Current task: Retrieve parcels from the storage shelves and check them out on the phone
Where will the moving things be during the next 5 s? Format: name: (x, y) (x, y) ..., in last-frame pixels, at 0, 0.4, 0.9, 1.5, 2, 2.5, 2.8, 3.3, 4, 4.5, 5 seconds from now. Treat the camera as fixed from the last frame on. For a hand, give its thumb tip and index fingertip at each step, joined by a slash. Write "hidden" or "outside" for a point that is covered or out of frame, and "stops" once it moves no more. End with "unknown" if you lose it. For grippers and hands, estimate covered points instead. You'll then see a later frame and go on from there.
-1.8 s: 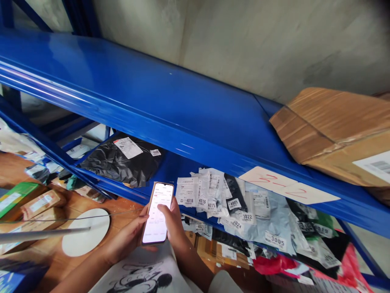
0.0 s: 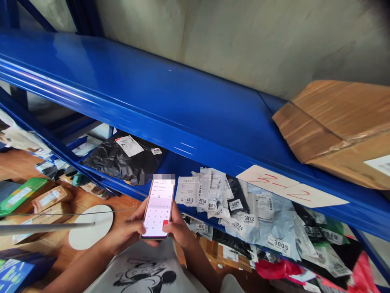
left hand: (144, 232)/(153, 194) (140, 236)/(155, 194) (143, 235)/(155, 195) (142, 234)/(157, 194) (146, 231)/(157, 194) (145, 233)/(160, 194) (149, 229)/(160, 193) (148, 228)/(161, 192) (150, 229)/(157, 194) (155, 221)/(157, 194) (155, 210)/(158, 195)

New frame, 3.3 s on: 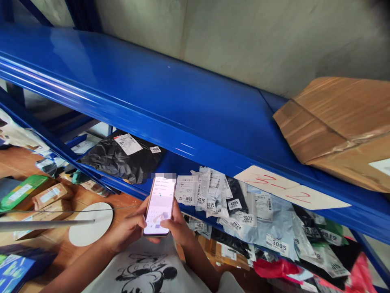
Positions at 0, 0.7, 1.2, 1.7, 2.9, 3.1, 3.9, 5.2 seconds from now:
left hand: (145, 227)/(159, 191) (147, 228)/(155, 193) (152, 220)/(155, 193) (153, 209)/(156, 193) (153, 217)/(154, 193) (153, 216)/(154, 193) (153, 224)/(156, 197) (150, 222)/(153, 197)
right hand: (161, 223)/(162, 194) (164, 227)/(162, 195) (157, 222)/(160, 196) (162, 206)/(161, 195) (168, 202)/(162, 195) (165, 208)/(161, 194) (165, 200)/(162, 198) (167, 212)/(160, 205)

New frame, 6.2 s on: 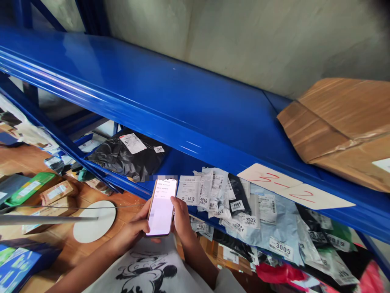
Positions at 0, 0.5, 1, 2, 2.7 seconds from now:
right hand: (171, 195)/(170, 208) (172, 199)/(167, 205) (160, 208)/(161, 200) (169, 210)/(161, 203) (170, 203)/(165, 206)

